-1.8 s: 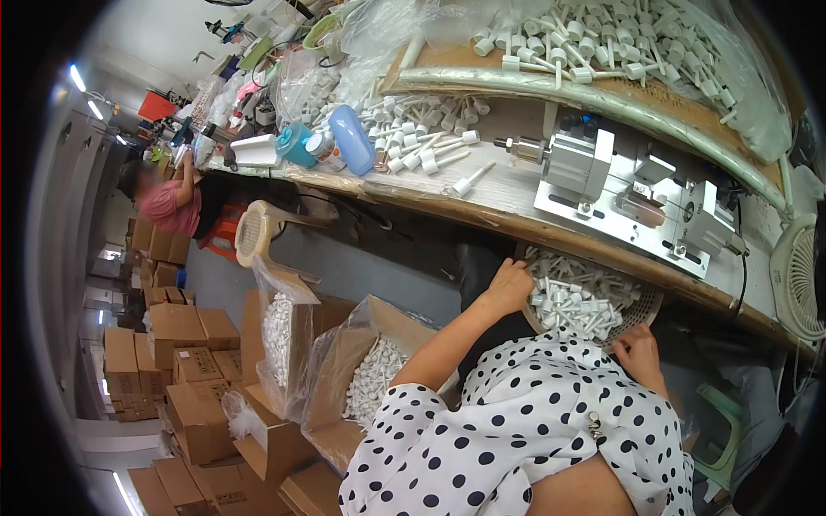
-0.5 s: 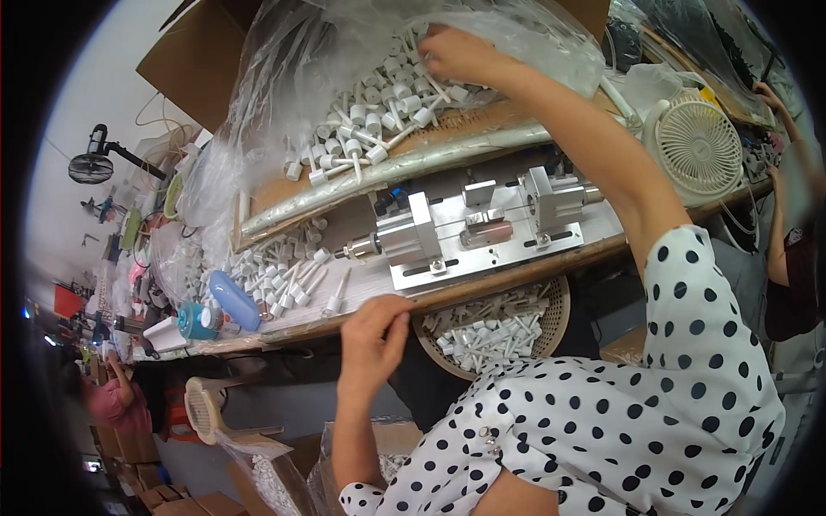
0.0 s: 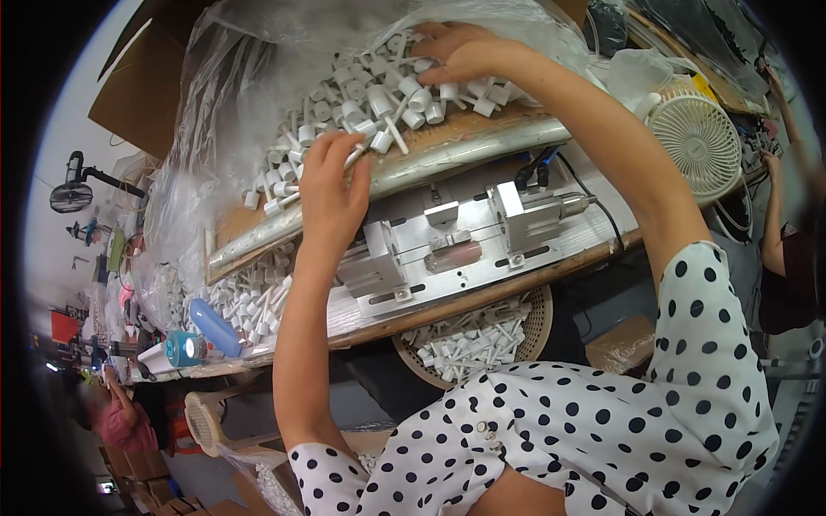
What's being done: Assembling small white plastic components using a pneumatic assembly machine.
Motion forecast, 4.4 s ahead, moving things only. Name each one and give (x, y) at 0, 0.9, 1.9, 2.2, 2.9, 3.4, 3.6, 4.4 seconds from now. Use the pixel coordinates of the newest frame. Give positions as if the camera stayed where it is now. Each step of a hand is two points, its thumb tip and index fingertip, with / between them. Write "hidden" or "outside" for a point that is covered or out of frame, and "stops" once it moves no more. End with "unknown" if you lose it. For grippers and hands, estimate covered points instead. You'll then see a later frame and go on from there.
white plastic pump head: (361, 133) (329, 165) (449, 229) (443, 232) hidden hidden hidden hidden
white plastic pump head: hidden hidden (536, 214) (532, 231) (448, 230) hidden hidden hidden
white plastic pump head: hidden hidden hidden hidden (382, 118) (440, 237) (447, 228) hidden
white plastic pump head: hidden hidden hidden hidden hidden (442, 118) (451, 127) (445, 227)
left hand: (359, 160)/(358, 135) (321, 147)/(328, 151) (470, 263)/(465, 248) (466, 272)/(459, 256) (373, 131)/(372, 120) (467, 277)/(456, 260) (471, 266)/(464, 246) (354, 142)/(352, 138)
right hand: (423, 78)/(414, 52) (466, 93)/(461, 93) (538, 236)/(534, 207) (534, 251)/(531, 222) (463, 280)/(458, 264) (441, 117)/(431, 112) (453, 118)/(437, 103) (455, 284)/(463, 262)

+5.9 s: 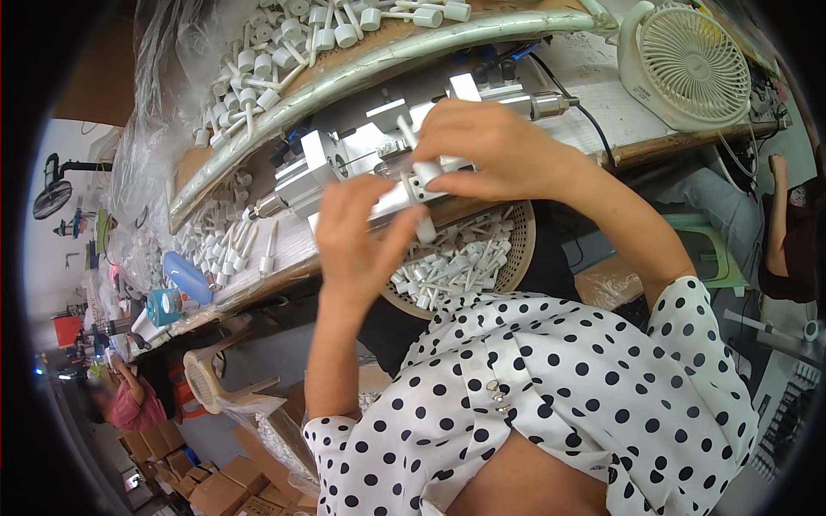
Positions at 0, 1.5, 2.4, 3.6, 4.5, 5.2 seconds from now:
white plastic pump head: hidden (423, 53) (419, 189) hidden hidden hidden
white plastic pump head: hidden hidden hidden (340, 177) (421, 202) hidden
white plastic pump head: hidden hidden hidden hidden (441, 134) (409, 171)
left hand: (407, 206)/(391, 185) (420, 171)/(415, 160) (271, 83)/(265, 71) (360, 190)/(338, 161) (294, 86)/(286, 75) (345, 158)/(310, 133)
right hand: (435, 184)/(427, 162) (442, 73)/(424, 52) (433, 35)/(410, 31) (433, 34)/(422, 31) (441, 167)/(417, 123) (416, 160)/(404, 142)

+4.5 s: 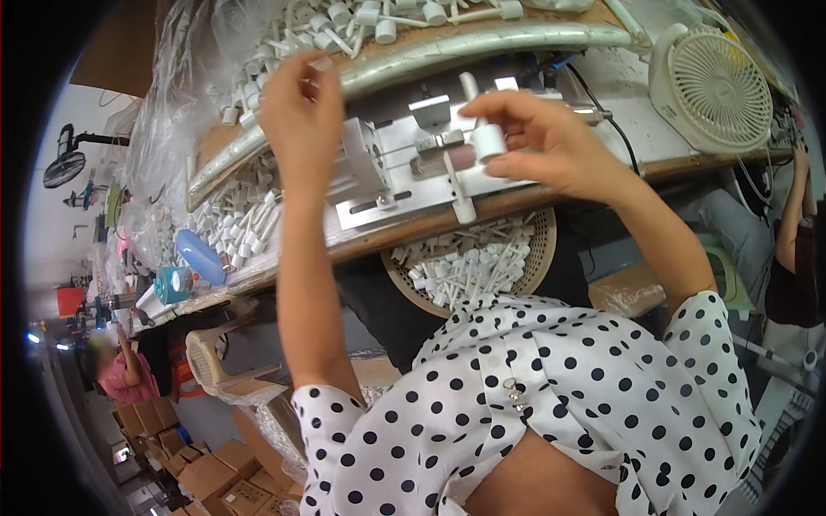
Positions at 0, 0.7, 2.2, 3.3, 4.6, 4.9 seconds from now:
white plastic pump head: (485, 134) (447, 167) hidden hidden hidden hidden
white plastic pump head: hidden (348, 155) (436, 129) (287, 254) hidden hidden
white plastic pump head: hidden hidden hidden hidden (431, 129) (425, 103)
white plastic pump head: hidden hidden hidden hidden (294, 48) (293, 77)
left hand: (335, 71)/(328, 59) (386, 148)/(353, 119) (459, 183)/(461, 158) (271, 266)/(284, 234) (306, 47)/(300, 48) (291, 72)/(295, 67)
right hand: (484, 166)/(462, 121) (455, 158)/(445, 138) (503, 137)/(497, 115) (456, 139)/(441, 104) (453, 177)/(451, 161) (446, 172)/(435, 146)

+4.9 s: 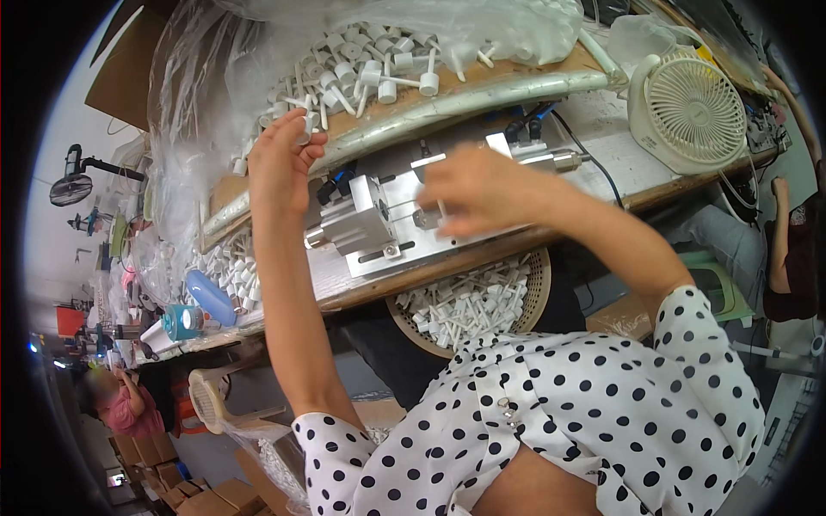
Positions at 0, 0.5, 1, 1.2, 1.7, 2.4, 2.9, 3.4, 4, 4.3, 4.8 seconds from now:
white plastic pump head: (307, 126) (432, 177) (469, 276) hidden hidden hidden hidden hidden hidden hidden hidden
white plastic pump head: hidden (430, 93) (437, 190) (433, 179) (477, 269) hidden hidden hidden hidden hidden hidden
white plastic pump head: hidden hidden hidden (375, 72) (443, 203) (461, 251) hidden hidden hidden hidden hidden
white plastic pump head: hidden hidden hidden hidden (395, 77) (453, 205) hidden hidden hidden hidden hidden
white plastic pump head: hidden hidden hidden hidden hidden hidden (368, 101) (435, 179) (465, 269) hidden hidden
white plastic pump head: hidden hidden hidden hidden hidden hidden hidden (412, 76) (440, 195) (434, 181) (474, 277)
white plastic pump head: hidden hidden hidden hidden hidden hidden hidden hidden hidden (324, 81) (436, 194)
left hand: (304, 120)/(306, 115) (458, 220)/(452, 199) (365, 74)/(373, 54) (367, 87)/(371, 63) (455, 225)/(448, 214) (391, 60)/(362, 70) (376, 109)/(357, 101) (443, 233)/(452, 206) (332, 89)/(345, 76) (331, 79)/(332, 69) (458, 217)/(441, 197)
right hand: (446, 216)/(436, 192) (426, 100)/(428, 83) (452, 243)/(444, 218) (448, 240)/(445, 219) (403, 81)/(406, 75) (468, 234)/(458, 217) (442, 220)/(439, 196) (407, 83)/(416, 69) (461, 238)/(453, 223) (451, 229)/(450, 211) (441, 62)/(441, 53)

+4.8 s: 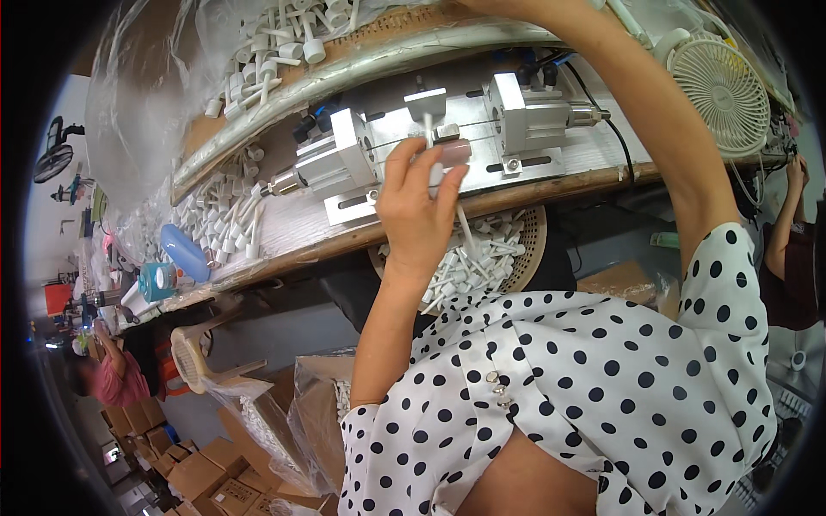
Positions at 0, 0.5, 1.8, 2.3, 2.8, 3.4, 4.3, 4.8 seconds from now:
white plastic pump head: (431, 142) (430, 124) hidden hidden hidden hidden hidden hidden
white plastic pump head: hidden (465, 30) (464, 239) hidden hidden hidden hidden hidden
white plastic pump head: hidden hidden (434, 130) (444, 173) hidden hidden hidden hidden
white plastic pump head: hidden hidden hidden (485, 132) (430, 128) hidden hidden hidden
white plastic pump head: hidden hidden hidden hidden (299, 35) (425, 166) (445, 175) hidden
white plastic pump head: hidden hidden hidden hidden hidden hidden (463, 102) (432, 128)
left hand: (454, 169)/(437, 146) (458, 175)/(449, 147) (461, 177)/(451, 149) (422, 122)/(401, 100) (299, 42)/(287, 38) (428, 189)/(425, 161) (376, 123)/(364, 109) (291, 58)/(265, 59)
right hand: (446, 3)/outside (449, 11)/outside (443, 2)/outside (481, 156)/(485, 126) (436, 190)/(445, 164) (358, 15)/(352, 11) (463, 129)/(460, 99) (449, 188)/(445, 167)

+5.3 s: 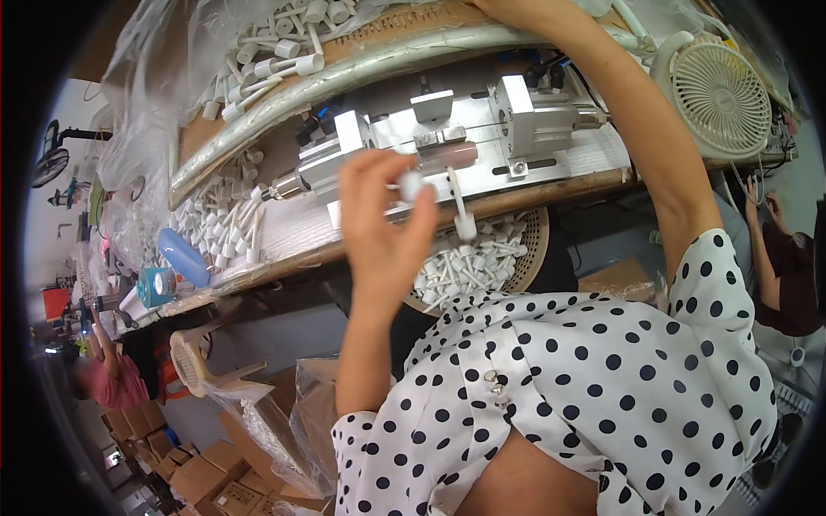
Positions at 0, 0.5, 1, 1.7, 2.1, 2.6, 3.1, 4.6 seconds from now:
white plastic pump head: (412, 184) (425, 130) (430, 133) hidden hidden hidden hidden hidden
white plastic pump head: hidden (457, 37) (457, 61) (429, 130) hidden hidden hidden hidden
white plastic pump head: hidden hidden hidden (265, 53) (435, 161) (428, 132) hidden hidden
white plastic pump head: hidden hidden hidden hidden hidden (465, 121) (425, 129) hidden
white plastic pump head: hidden hidden hidden hidden hidden hidden (239, 102) (259, 103)
left hand: (411, 186)/(399, 159) (449, 180)/(445, 151) (450, 182)/(448, 161) (292, 64)/(278, 67) (449, 187)/(441, 159) (438, 169)/(434, 144) (233, 102)/(235, 85) (254, 104)/(256, 90)
right hand: outside (465, 39)/(466, 24) (467, 69)/(457, 57) (442, 189)/(442, 167) (404, 20)/(422, 13) (474, 136)/(466, 112) (447, 175)/(452, 173) outside

